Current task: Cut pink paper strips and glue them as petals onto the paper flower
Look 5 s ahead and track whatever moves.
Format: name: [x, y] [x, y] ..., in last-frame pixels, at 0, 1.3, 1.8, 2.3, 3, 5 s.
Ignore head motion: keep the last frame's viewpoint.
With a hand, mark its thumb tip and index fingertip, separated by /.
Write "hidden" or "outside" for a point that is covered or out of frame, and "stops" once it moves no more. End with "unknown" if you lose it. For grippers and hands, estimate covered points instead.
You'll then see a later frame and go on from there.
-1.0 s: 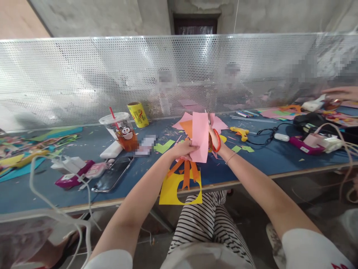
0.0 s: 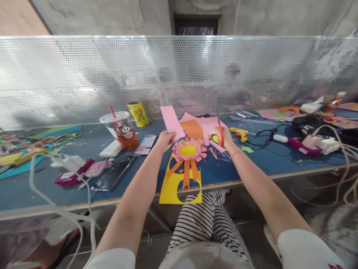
red-handled scissors: [220, 133] [216, 134] [215, 136] [215, 138] [214, 139] [220, 136]
pink paper sheet: [172, 123] [167, 132] stops
right hand: [213, 128]/[214, 134] [207, 141]/[207, 143] [207, 142]/[207, 144] [205, 143]/[207, 147] [206, 144]/[207, 146] [207, 142]/[204, 142]

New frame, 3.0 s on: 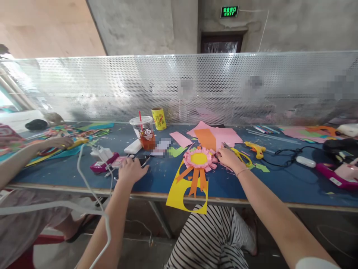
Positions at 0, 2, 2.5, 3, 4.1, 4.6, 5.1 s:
red-handled scissors: [227, 149] [234, 147] [235, 146] [235, 155] stops
narrow pink paper strip: [219, 143] [219, 143] [219, 143] [223, 138] [203, 141] [213, 134] [203, 140]
yellow hot glue gun: [256, 149] [256, 149] [256, 149] [256, 149] [257, 143] [254, 145] [251, 136]
right hand: [218, 153]/[219, 156] [219, 152]/[216, 151] [218, 151]/[216, 151] [223, 144]/[220, 142] [247, 142]/[244, 137] [254, 149]/[265, 147] [252, 143]/[252, 141]

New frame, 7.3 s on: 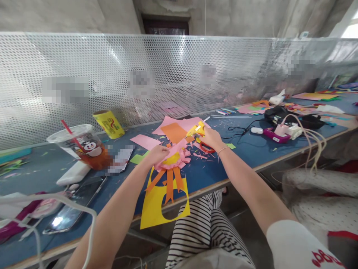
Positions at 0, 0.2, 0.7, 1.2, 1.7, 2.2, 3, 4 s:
narrow pink paper strip: [174, 150] [174, 150] [173, 151] [173, 150] [169, 151] [170, 139] [172, 144] [179, 146]
yellow hot glue gun: [197, 130] [197, 130] [197, 131] [197, 131] [209, 128] [211, 135] stops
left hand: [172, 153]/[172, 157] [174, 152]/[174, 157] [176, 153]/[175, 157] [176, 153]/[175, 156] [171, 150]/[170, 152] [172, 143]/[169, 141] [174, 142]/[175, 142] [175, 146]/[177, 146]
right hand: [197, 136]/[203, 129] [197, 136]/[203, 130] [201, 138]/[203, 132] [200, 139]/[203, 132] [212, 132]/[214, 126] [181, 150]/[174, 147] [176, 151]/[178, 153] [179, 143]/[182, 147]

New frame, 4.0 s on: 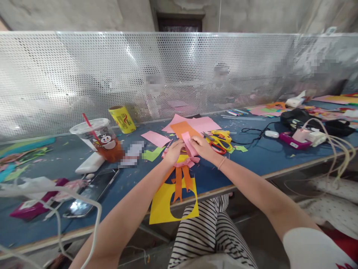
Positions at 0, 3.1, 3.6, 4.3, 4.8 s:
left hand: [186, 144]/[188, 144] [193, 147]/[193, 152] stops
right hand: [190, 141]/[192, 146] [194, 142]/[196, 140] stops

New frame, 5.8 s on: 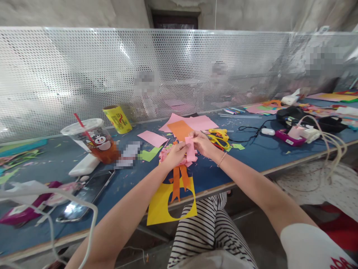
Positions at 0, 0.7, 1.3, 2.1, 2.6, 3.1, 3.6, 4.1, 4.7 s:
narrow pink paper strip: [190, 148] [190, 145] [188, 145] [182, 140] [181, 141] [182, 143] [182, 143] [180, 142] [182, 135]
yellow hot glue gun: [220, 133] [220, 133] [220, 133] [219, 133] [213, 115] [202, 124] [201, 125] [200, 125] [226, 129]
left hand: [191, 145]/[191, 151] [191, 143]/[187, 142] [188, 143]/[186, 144] [182, 140]/[182, 142] [181, 141]/[181, 144] [182, 142]/[181, 145] [182, 141]/[181, 146] [181, 140]/[179, 144] [177, 137]/[180, 136]
right hand: [191, 141]/[192, 138] [189, 137]/[193, 138] [189, 138]/[193, 138] [218, 133]/[223, 133] [215, 126]/[216, 119] [202, 131]/[207, 123] [203, 132]/[207, 124] [203, 132]/[207, 124] [223, 132]/[225, 127]

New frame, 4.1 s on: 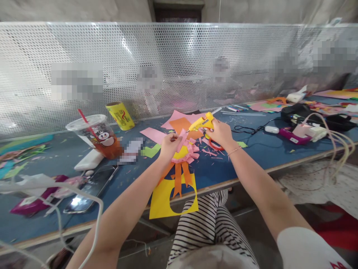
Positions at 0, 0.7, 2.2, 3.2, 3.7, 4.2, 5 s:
narrow pink paper strip: [182, 139] [183, 132] [210, 122] [212, 112] [198, 120] [189, 129] [185, 129]
yellow hot glue gun: [202, 122] [228, 126] [232, 129] stops
pink and yellow paper flower with orange ribbons: [180, 152] [180, 152] [182, 152] [185, 125] [175, 124] [179, 129] [179, 130]
left hand: [183, 137]/[181, 141] [179, 133]/[182, 132] [178, 141]/[174, 132] [176, 138]/[179, 139] [176, 139]/[182, 139] [180, 140]/[185, 140] [182, 141]/[186, 141]
right hand: [205, 129]/[209, 121] [225, 129]/[228, 124] [212, 124]/[213, 126] [213, 119]/[214, 118] [211, 126]/[203, 118] [201, 134]/[190, 129] [196, 140]/[187, 131]

